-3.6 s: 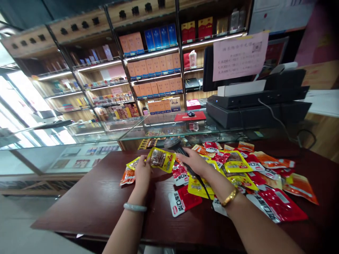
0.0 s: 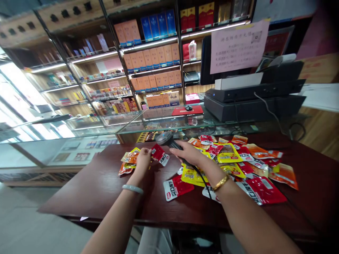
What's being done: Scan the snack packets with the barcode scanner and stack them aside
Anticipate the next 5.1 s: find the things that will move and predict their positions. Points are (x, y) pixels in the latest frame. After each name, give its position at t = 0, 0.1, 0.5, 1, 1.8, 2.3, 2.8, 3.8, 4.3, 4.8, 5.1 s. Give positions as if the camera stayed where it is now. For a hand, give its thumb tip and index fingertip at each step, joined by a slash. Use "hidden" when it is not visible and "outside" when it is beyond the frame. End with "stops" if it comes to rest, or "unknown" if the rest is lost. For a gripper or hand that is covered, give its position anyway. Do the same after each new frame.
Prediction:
black barcode scanner: (166, 139) (165, 141) (157, 147) (165, 140) (159, 148) (155, 153) (168, 137) (175, 130) (169, 136) (171, 133) (178, 129)
red and white snack packet: (160, 155) (155, 153) (147, 155) (167, 143) stops
red and white snack packet: (178, 187) (178, 187) (178, 187) (178, 187) (145, 168) (141, 170) (159, 148) stops
yellow snack packet: (193, 176) (193, 176) (193, 176) (193, 176) (193, 176) (193, 176) (193, 176) (165, 156) (154, 149) (148, 154) (145, 156)
left hand: (152, 150)/(152, 152) (148, 149)/(148, 150) (140, 151)/(140, 153) (131, 151)/(127, 148) (149, 168)/(140, 169) (149, 169)/(139, 170) (139, 156)/(131, 149) unknown
right hand: (165, 152)/(174, 153) (164, 154)/(173, 154) (159, 163)/(165, 161) (163, 151)/(173, 153) unknown

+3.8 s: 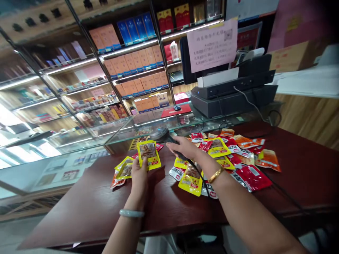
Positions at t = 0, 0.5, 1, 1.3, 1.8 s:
black barcode scanner: (162, 135) (156, 142) (159, 138) (165, 133) (170, 130)
yellow snack packet: (154, 163) (143, 157) (139, 162) (136, 166) (136, 166)
yellow snack packet: (182, 163) (182, 163) (182, 163) (182, 163) (166, 149)
right hand: (159, 145)/(171, 148) (156, 154)/(169, 155) (156, 149)/(170, 151) (161, 141)/(175, 146) (165, 139)/(177, 143)

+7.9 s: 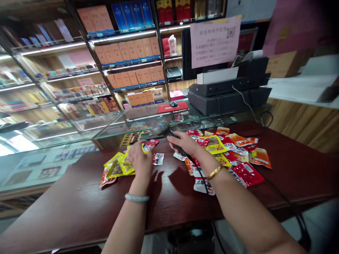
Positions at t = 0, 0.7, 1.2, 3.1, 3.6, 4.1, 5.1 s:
black barcode scanner: (163, 131) (171, 122) (179, 150) hidden (188, 142) (190, 141) (190, 141)
red and white snack packet: (158, 159) (175, 145) (160, 144) (160, 157) (160, 157) (160, 157) hidden
orange snack packet: hidden hidden (182, 136) hidden (162, 142) hidden hidden
orange snack packet: (190, 166) (190, 166) (190, 166) (190, 166) (190, 166) (190, 166) (169, 151)
left hand: (151, 147)/(145, 141) (176, 154)/(173, 150) (166, 151)/(163, 150) unknown
right hand: (160, 138)/(172, 142) (168, 133)/(176, 137) (172, 160)/(182, 163) unknown

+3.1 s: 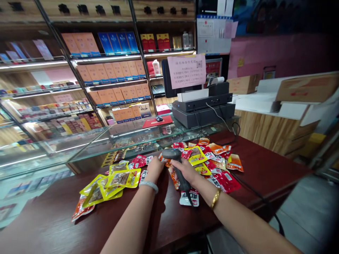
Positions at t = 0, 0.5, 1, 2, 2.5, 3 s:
orange snack packet: hidden (148, 160) hidden hidden (150, 170) (150, 170)
orange snack packet: (174, 178) (174, 178) (174, 178) (154, 168) (146, 160) (149, 158)

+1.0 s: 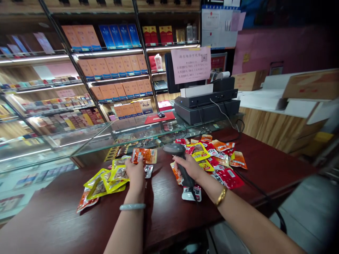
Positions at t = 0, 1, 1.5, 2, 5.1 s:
orange snack packet: (176, 173) (158, 162) (150, 154) (152, 152) hidden
right hand: (169, 157)/(176, 163) (170, 156)/(176, 161) (167, 162)/(172, 164) (166, 165)/(173, 166) (173, 155)/(178, 162)

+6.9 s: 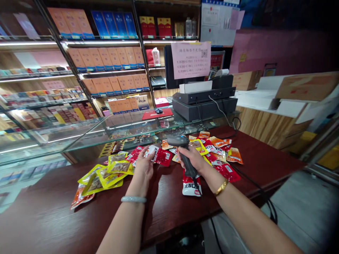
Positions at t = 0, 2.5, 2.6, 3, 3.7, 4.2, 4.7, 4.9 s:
black barcode scanner: (179, 141) (180, 141) (179, 142) (179, 143) (185, 152) (177, 162) (200, 154) (218, 150)
red and white snack packet: (159, 156) (138, 154) stops
orange snack packet: (166, 145) (162, 150) (160, 148) (158, 148) (160, 152) (157, 149) (133, 154) (133, 151)
left hand: (156, 150)/(150, 145) (160, 151)/(160, 151) (157, 151)/(155, 151) (155, 151)/(151, 152) (158, 155)/(152, 148) (156, 152)/(152, 145) (137, 154)/(130, 145) (174, 148)/(172, 144)
right hand: (175, 150)/(178, 155) (174, 146)/(179, 152) (174, 148)/(178, 155) (173, 149)/(179, 157) (178, 158)/(184, 167) (167, 172)/(179, 177) (191, 162)/(197, 169) (208, 155)/(214, 163)

